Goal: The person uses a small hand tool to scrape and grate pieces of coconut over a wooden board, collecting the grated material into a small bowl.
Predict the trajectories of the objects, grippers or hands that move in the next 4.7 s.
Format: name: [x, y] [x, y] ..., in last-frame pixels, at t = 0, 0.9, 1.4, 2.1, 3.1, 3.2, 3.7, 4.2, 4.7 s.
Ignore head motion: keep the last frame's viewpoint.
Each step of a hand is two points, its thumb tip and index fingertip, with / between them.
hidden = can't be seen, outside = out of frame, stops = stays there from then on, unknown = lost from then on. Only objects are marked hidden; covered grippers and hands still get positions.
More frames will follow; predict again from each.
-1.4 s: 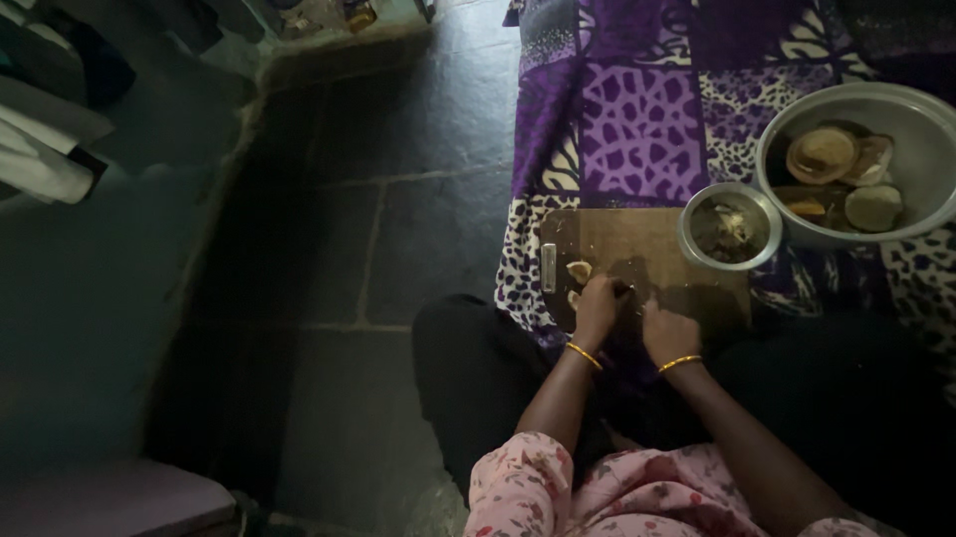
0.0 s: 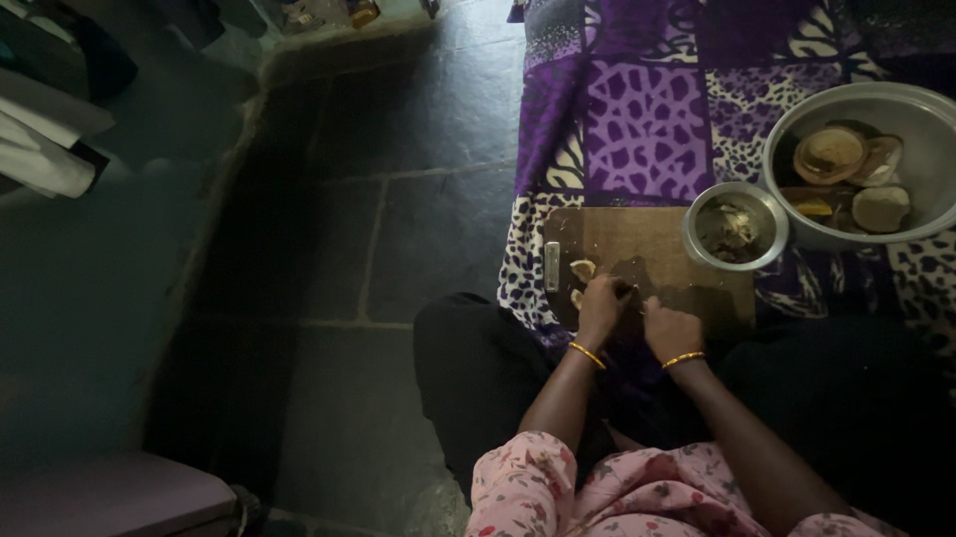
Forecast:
small red-handled knife: [642, 298] [641, 297] [639, 296] [635, 293] [641, 297] [639, 291] [666, 290] [668, 288] [674, 282]
right hand: [643, 303]/[654, 311] [650, 309]/[651, 310] [641, 307]/[649, 311] [643, 300]/[644, 303] [639, 293]/[642, 305] [636, 295]/[635, 314] [650, 290]/[664, 292] [639, 289]/[651, 290] [650, 281]/[649, 281]

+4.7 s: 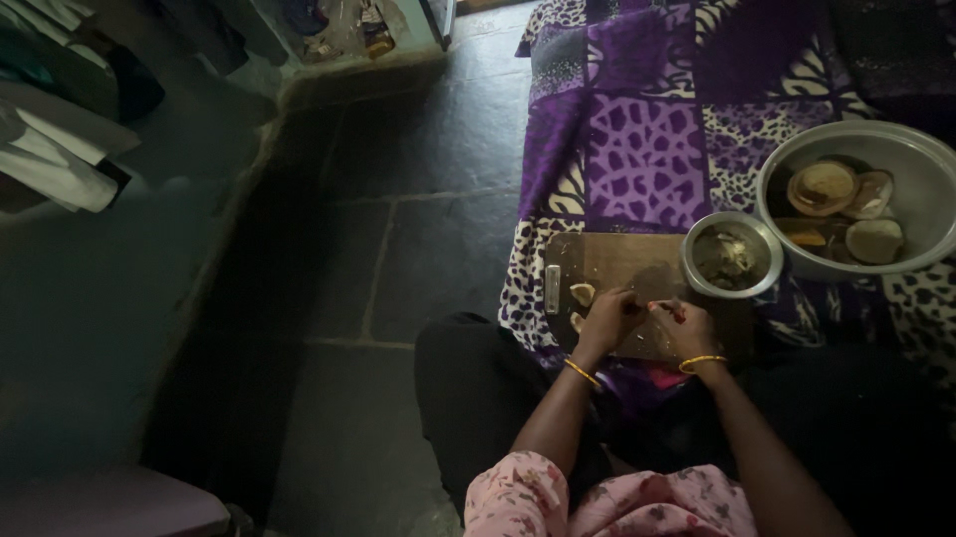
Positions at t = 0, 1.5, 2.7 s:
left hand: [648, 313]/[637, 307] [639, 302]/[645, 295] [627, 316]/[634, 307]

